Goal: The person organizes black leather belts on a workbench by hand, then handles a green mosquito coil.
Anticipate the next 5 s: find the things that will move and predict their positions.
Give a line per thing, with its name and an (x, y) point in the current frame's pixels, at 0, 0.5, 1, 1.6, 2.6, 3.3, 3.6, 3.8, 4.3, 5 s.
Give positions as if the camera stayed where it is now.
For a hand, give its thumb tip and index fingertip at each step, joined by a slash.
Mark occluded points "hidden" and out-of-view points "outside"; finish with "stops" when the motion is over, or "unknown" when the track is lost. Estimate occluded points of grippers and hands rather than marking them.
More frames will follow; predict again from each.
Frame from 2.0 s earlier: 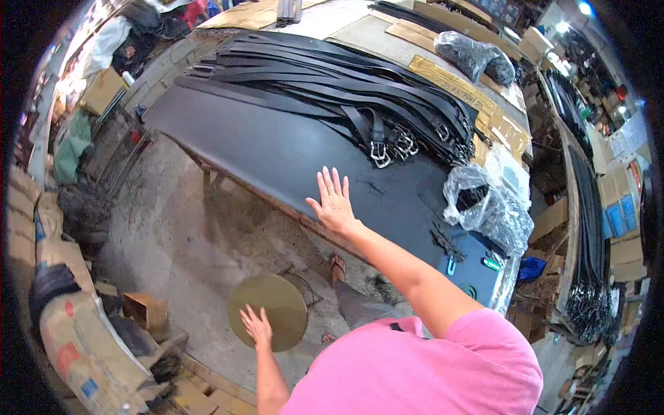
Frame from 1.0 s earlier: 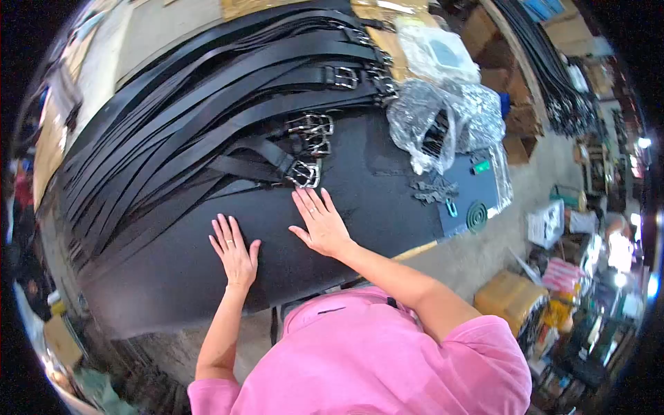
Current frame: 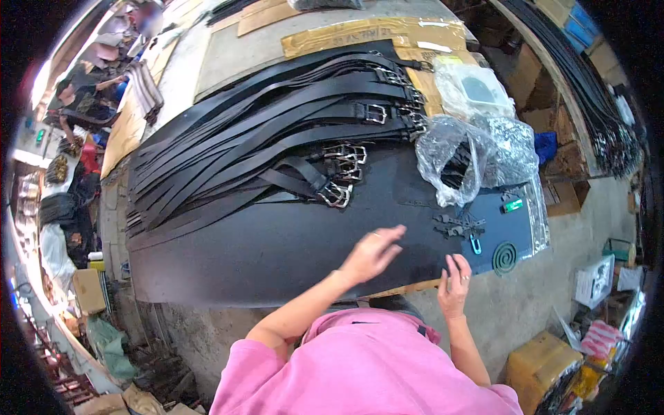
left hand: (397, 250)/(401, 233) (267, 161)/(267, 150) (270, 193)/(267, 170) (290, 192)/(290, 172) (298, 186)/(307, 163) (356, 96)/(353, 68) (353, 87)/(345, 60) (350, 88)/(341, 75) (357, 85)/(347, 68) (354, 84)/(346, 66)
right hand: (447, 272)/(450, 258) (374, 246)/(375, 235) (305, 185)/(310, 163) (320, 154)/(307, 137) (343, 188)/(337, 165) (409, 94)/(405, 80) (373, 85)/(375, 62) (374, 92)/(373, 64) (394, 78)/(379, 66) (383, 84)/(375, 66)

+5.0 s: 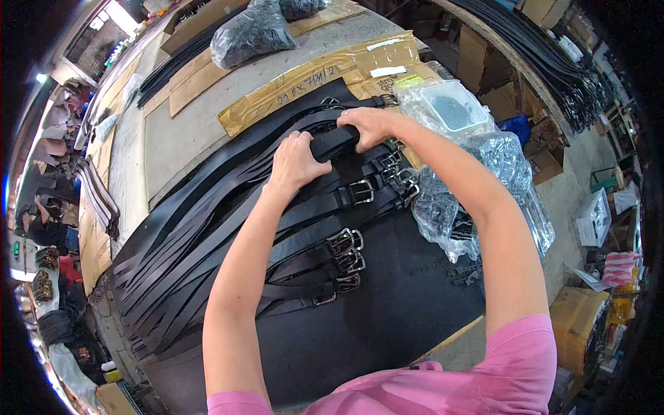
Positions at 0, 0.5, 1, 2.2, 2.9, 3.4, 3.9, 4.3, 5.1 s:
bunch of black leather belts: (230, 205) (220, 199) (198, 251) (230, 251) (255, 238) (265, 231) (257, 294) (272, 340) (281, 365)
left hand: (326, 164)/(308, 142) (308, 153)/(298, 135) (260, 183)/(245, 151) (320, 252)/(312, 229) (393, 213)/(384, 185) (388, 218)/(390, 184) (409, 279)/(435, 253) (423, 325)/(446, 281) (417, 373)/(446, 317)
right hand: (358, 150)/(341, 129) (347, 151)/(325, 124) (322, 138)/(300, 111) (375, 155)/(357, 129) (379, 151)/(364, 129) (383, 152)/(368, 133) (372, 234)/(386, 207) (427, 250)/(397, 264) (419, 357)/(399, 345)

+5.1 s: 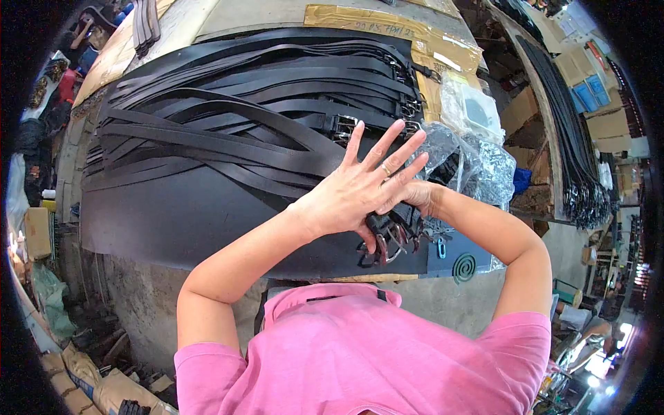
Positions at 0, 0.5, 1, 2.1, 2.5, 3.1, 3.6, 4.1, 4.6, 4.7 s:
bunch of black leather belts: (254, 150) (252, 148) (214, 140) (158, 207) (220, 220) (243, 228) (247, 230) (243, 231) (237, 216) (237, 216)
left hand: (362, 242)/(425, 157) (272, 210)/(308, 204) (128, 184)/(179, 89) (40, 220)/(49, 205) (93, 230)/(99, 245) (125, 196)/(124, 191) (128, 200)/(125, 193) (122, 200)/(120, 194) (118, 205)/(107, 209) (119, 204)/(108, 207)
right hand: (376, 214)/(355, 211) (393, 217)/(376, 193) (444, 278)/(385, 227) (257, 233)/(273, 215) (299, 229)/(309, 223) (336, 243)/(351, 233) (343, 230)/(359, 211) (349, 236)/(342, 198) (332, 247)/(330, 215) (333, 243)/(331, 213)

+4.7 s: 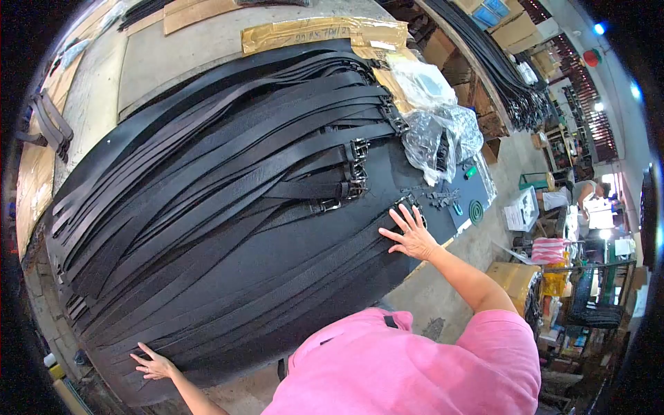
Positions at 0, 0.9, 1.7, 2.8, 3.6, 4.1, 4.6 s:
black leather belt with buckle: hidden (237, 176) (260, 160) (259, 262) (272, 268) stops
black leather belt with buckle: hidden hidden hidden hidden (267, 116) (274, 109) (281, 101)
left hand: (140, 344)/(130, 355) (225, 186)/(204, 163) (109, 268)/(104, 232) (137, 311)/(127, 280) (369, 107)/(374, 82) (370, 107)/(370, 87) (371, 97)/(369, 80)
right hand: (390, 253)/(379, 230) (391, 139)/(388, 119) (466, 146)/(469, 132) (404, 233)/(401, 212) (383, 98)/(373, 88) (376, 109)/(373, 91) (397, 96)/(384, 86)

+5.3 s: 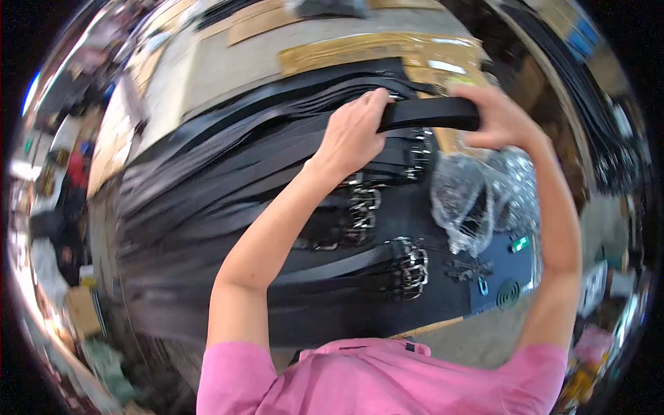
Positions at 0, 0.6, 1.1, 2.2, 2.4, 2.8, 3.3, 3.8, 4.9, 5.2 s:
black leather belt with buckle: (259, 166) (256, 199) (252, 280) (280, 283) (280, 283) (280, 283) (280, 283) (280, 283) hidden hidden
black leather belt with buckle: hidden hidden hidden (249, 169) (252, 170) (251, 171) (280, 157) (262, 246) (282, 269) (282, 269)
left hand: (381, 128)/(386, 100) (92, 245)/(87, 225) (98, 292)/(92, 276) (359, 172)/(369, 145) (366, 173)/(372, 148) (355, 166)/(353, 148) (250, 177)/(265, 153) (81, 260)/(78, 246) (266, 290)/(264, 269) (269, 289)/(264, 269)
right hand: (465, 139)/(452, 100) (529, 208)/(520, 162) (384, 292)/(377, 270) (393, 176)/(398, 150) (395, 175)/(400, 157) (401, 173)/(404, 154) (450, 196)/(447, 173) (448, 266)/(440, 245) (389, 365)/(386, 360) (362, 351)/(363, 344)

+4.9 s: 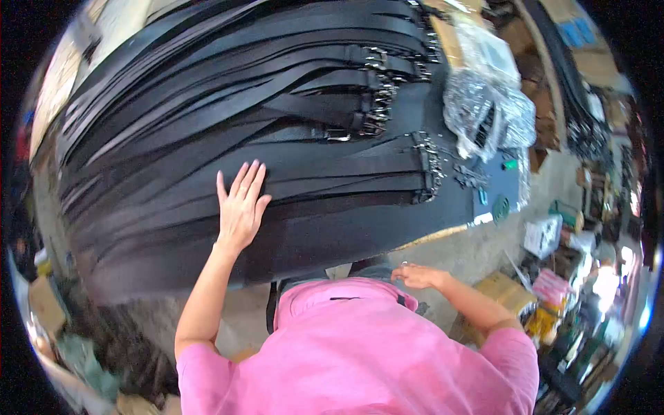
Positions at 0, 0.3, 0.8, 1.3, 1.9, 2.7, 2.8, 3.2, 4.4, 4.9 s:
black leather belt with buckle: (265, 168) (265, 168) (265, 168) (265, 168) (265, 168) (265, 168) (265, 168) (265, 168) (242, 161) (263, 167)
green mosquito coil: (500, 209) (500, 209) (500, 209) (500, 209) (500, 209) (507, 220) (515, 222) (502, 219) (490, 237) (468, 227)
left hand: (267, 195)/(264, 166) (272, 193)/(263, 168) (271, 192)/(263, 168) (257, 197)/(247, 173) (278, 203)/(270, 181) (277, 207)/(268, 183) (285, 208)/(275, 181) (422, 181)/(428, 151) (414, 187)/(419, 178) (435, 221)/(442, 199)
right hand: (397, 281)/(390, 277) (358, 271)/(355, 264) (389, 275)/(384, 269) (355, 266)/(349, 257) (510, 215)/(513, 208) (516, 216)/(516, 212) (521, 220)/(521, 212) (513, 218)/(512, 211) (495, 239)/(489, 225) (469, 226)/(460, 220)

